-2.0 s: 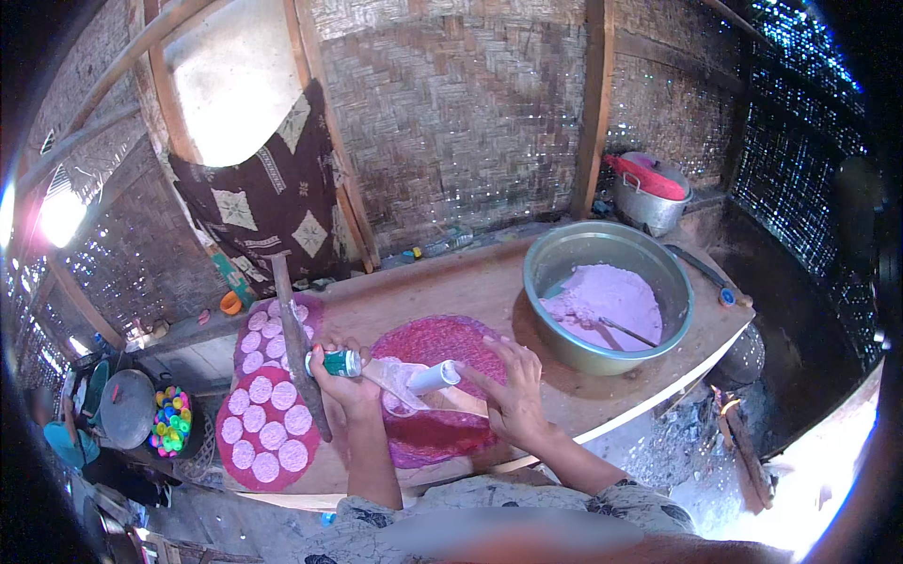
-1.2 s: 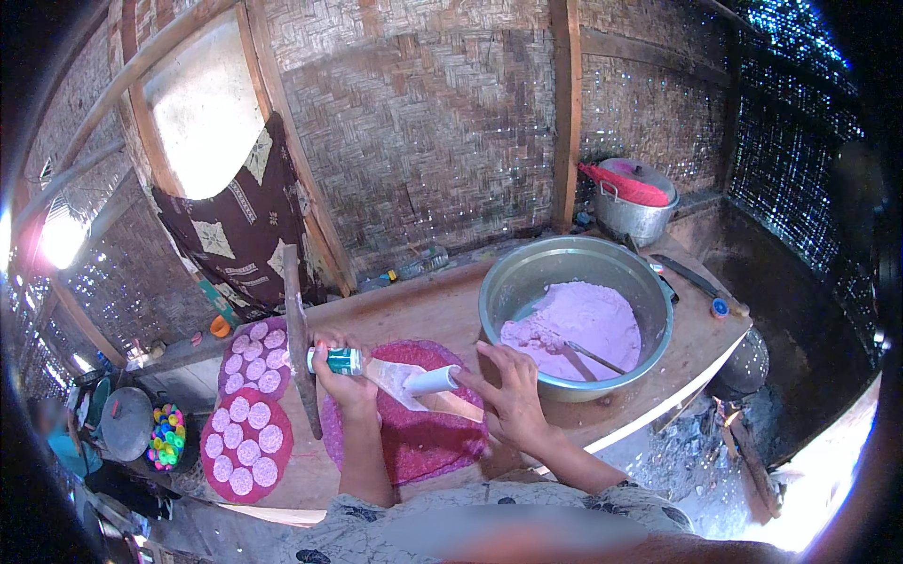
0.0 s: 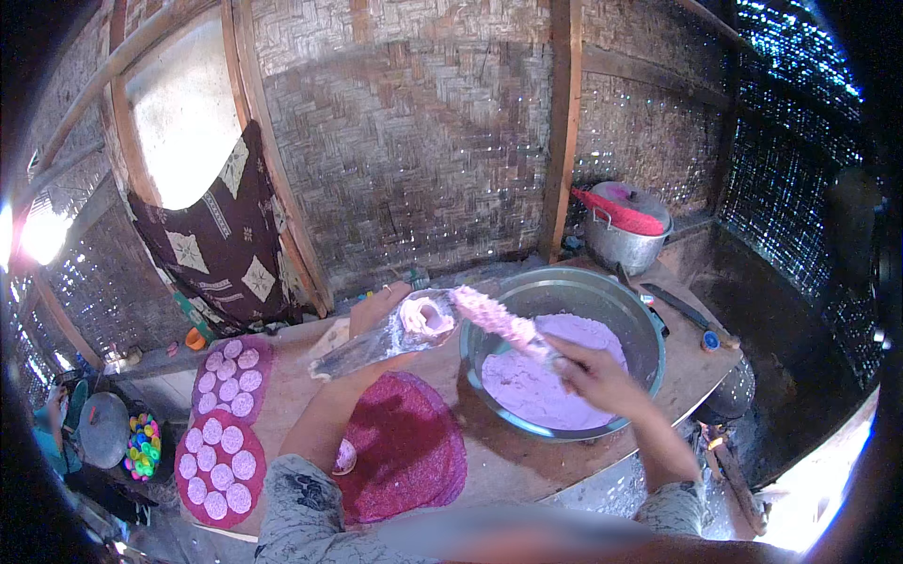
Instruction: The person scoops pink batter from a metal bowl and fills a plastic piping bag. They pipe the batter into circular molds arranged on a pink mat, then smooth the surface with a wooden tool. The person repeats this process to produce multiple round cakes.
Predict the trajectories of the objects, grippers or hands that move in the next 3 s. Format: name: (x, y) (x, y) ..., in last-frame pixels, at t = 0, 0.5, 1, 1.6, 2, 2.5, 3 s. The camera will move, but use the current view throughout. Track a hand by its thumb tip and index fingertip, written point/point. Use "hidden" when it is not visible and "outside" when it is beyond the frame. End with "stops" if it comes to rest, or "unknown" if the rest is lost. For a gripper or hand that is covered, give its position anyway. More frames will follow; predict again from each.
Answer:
wooden press handle with green dough cylinder: (415, 323) (411, 314) (386, 322) (415, 330) (421, 305) (398, 305) (333, 337)
wooden press handle with white plunger: (332, 343) (324, 340) (287, 344) (317, 347) (331, 359) (306, 353) (339, 380)
long flat spatula: (508, 327) (487, 343) (472, 353) (463, 351) (427, 256) (444, 320) (531, 372)
left hand: (437, 325)/(421, 300) (420, 309)/(405, 288) (399, 317)/(376, 298) (412, 334)/(408, 310) (439, 317)/(421, 283) (382, 292)/(375, 287) (350, 340)/(326, 316)
right hand: (564, 365)/(553, 335) (527, 392)/(512, 369) (530, 391)/(507, 380) (534, 377)/(507, 347) (486, 349)/(474, 303) (485, 378)/(478, 341) (551, 378)/(549, 370)

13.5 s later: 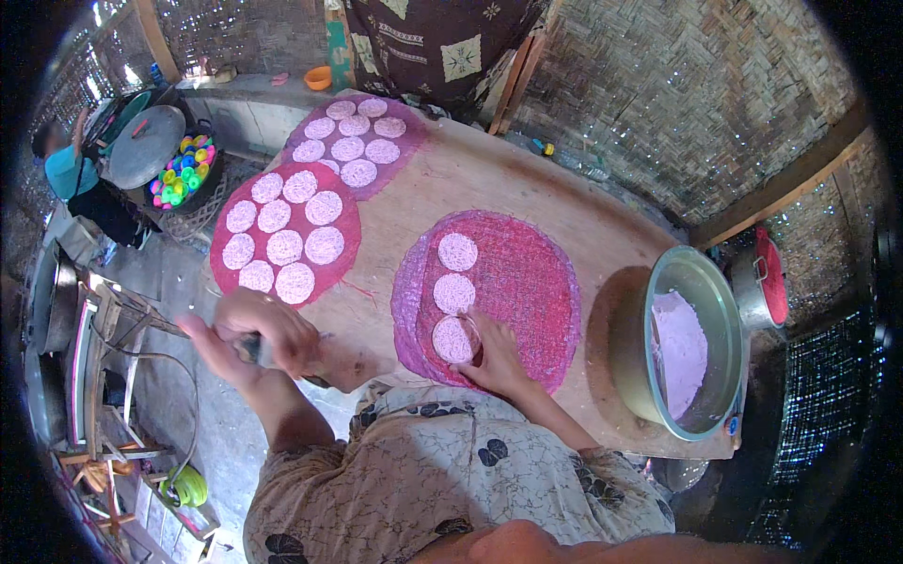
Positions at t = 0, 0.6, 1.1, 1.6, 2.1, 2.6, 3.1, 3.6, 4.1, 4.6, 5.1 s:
wooden press handle with green dough cylinder: (254, 347) (323, 364) (323, 372) (406, 373) (516, 326) (501, 314) (517, 327) (521, 313) (477, 273) (504, 271) (556, 281)
wooden press handle with white plunger: (327, 361) (347, 346) (355, 360) (458, 371) (540, 311) (527, 308) (545, 327) (536, 297) (519, 279) (551, 296) (526, 336)
round ring mold: (456, 338) (503, 345) (500, 347) stops
left hand: (171, 304)/(262, 355) (245, 323)/(322, 312) (237, 326)/(307, 322) (303, 264)/(376, 319) (436, 210)/(472, 236) (439, 214)/(463, 241) (466, 223)/(486, 253) (456, 215)/(463, 235) (401, 162)/(416, 200) (430, 91)/(477, 163) (518, 374)/(532, 342)
right hand: (456, 369)/(473, 310) (497, 372)/(521, 322) (520, 362)/(545, 322) (547, 368)/(541, 336) (577, 318)/(552, 362) (556, 319)/(555, 362) (573, 339)/(563, 378) (553, 305)/(511, 314) (513, 343)/(509, 322) (574, 323)/(545, 335) (601, 368)/(591, 363)

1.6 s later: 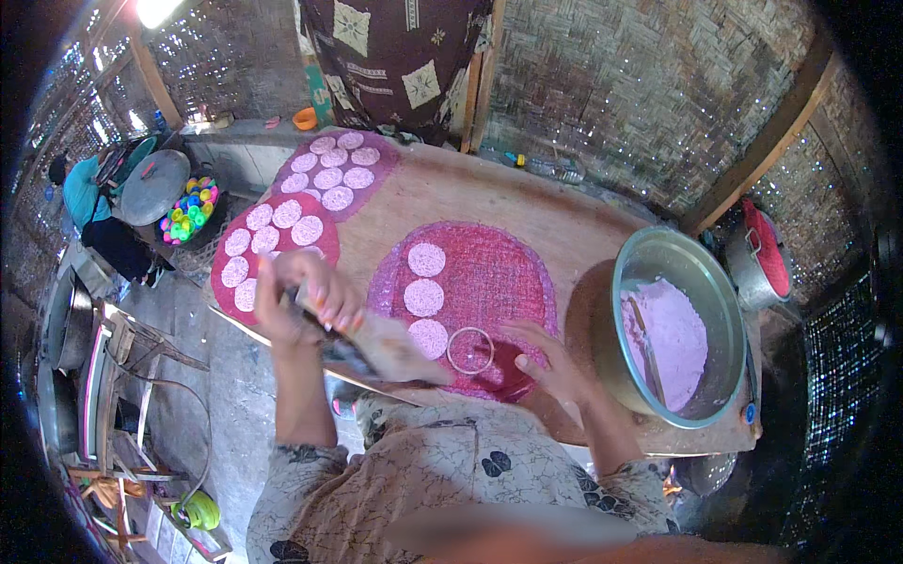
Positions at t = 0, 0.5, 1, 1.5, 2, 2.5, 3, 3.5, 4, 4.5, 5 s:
wooden press handle with green dough cylinder: (336, 343) (478, 324) (467, 317) (485, 328) (493, 317) (432, 275) (428, 255) (487, 263) (537, 271) (458, 198) (451, 122)
wooden press handle with white plunger: (384, 344) (500, 308) (492, 308) (513, 326) (506, 300) (473, 277) (479, 276) (479, 328) (523, 346) (705, 305) (532, 189)
long flat spatula: (645, 348) (645, 348) (645, 348) (645, 348) (645, 348) (645, 348) (645, 348) (645, 348) (645, 348) (645, 348) (638, 314)
left hand: (253, 248)/(309, 294) (398, 225)/(430, 244) (404, 229)/(426, 251) (428, 235)/(448, 260) (423, 231)/(430, 248) (357, 183)/(369, 212) (351, 115)/(384, 162) (480, 370)/(493, 338) (514, 371)/(538, 346) (484, 233)/(490, 218) (487, 156)/(495, 135)
right hand: (512, 362)/(505, 334) (538, 311)/(519, 358) (522, 317)/(530, 363) (543, 335)/(541, 379) (521, 304)/(480, 318) (491, 349)/(485, 329) (530, 314)/(508, 331) (553, 351)/(550, 351) (507, 354)/(500, 254) (786, 250)/(786, 250) (634, 310)/(632, 312)

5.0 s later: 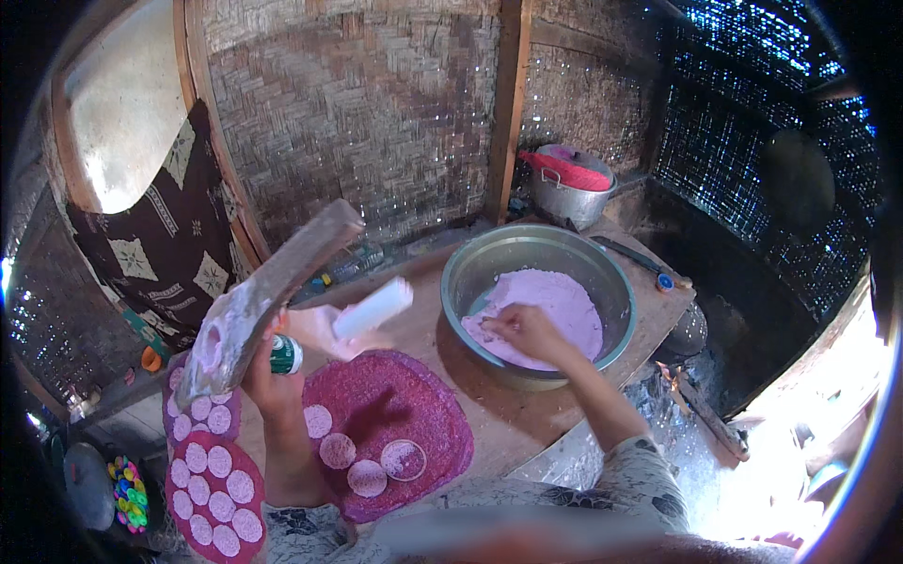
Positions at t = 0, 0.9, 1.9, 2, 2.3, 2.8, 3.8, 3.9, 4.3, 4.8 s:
wooden press handle with green dough cylinder: (237, 327) (372, 344) (344, 346) (335, 341) (370, 291) (390, 306) (321, 300) (312, 303) (368, 316) (345, 299)
wooden press handle with white plunger: (327, 330) (404, 369) (383, 380) (378, 377) (291, 338) (287, 336) (254, 363) (247, 368) (264, 350) (273, 374)
long flat spatula: (501, 324) (529, 265) (508, 308) (505, 304) (480, 260) (423, 290) (405, 305) (402, 294) (410, 305) (386, 253)
left hand: (279, 333)/(273, 312) (402, 351)/(385, 340) (383, 356)/(366, 344) (373, 350)/(353, 335) (396, 297)/(384, 283) (390, 326)/(373, 290) (343, 302)/(325, 290) (332, 300)/(312, 288) (363, 307)/(348, 289) (356, 293)/(345, 281)
right hand: (492, 329)/(493, 329) (541, 250)/(547, 252) (525, 304)/(533, 303) (532, 297)/(541, 295) (548, 274)/(534, 266) (468, 294)/(455, 276) (484, 321)/(461, 293) (491, 309)/(469, 283) (461, 314)/(438, 293) (454, 305)/(442, 271)

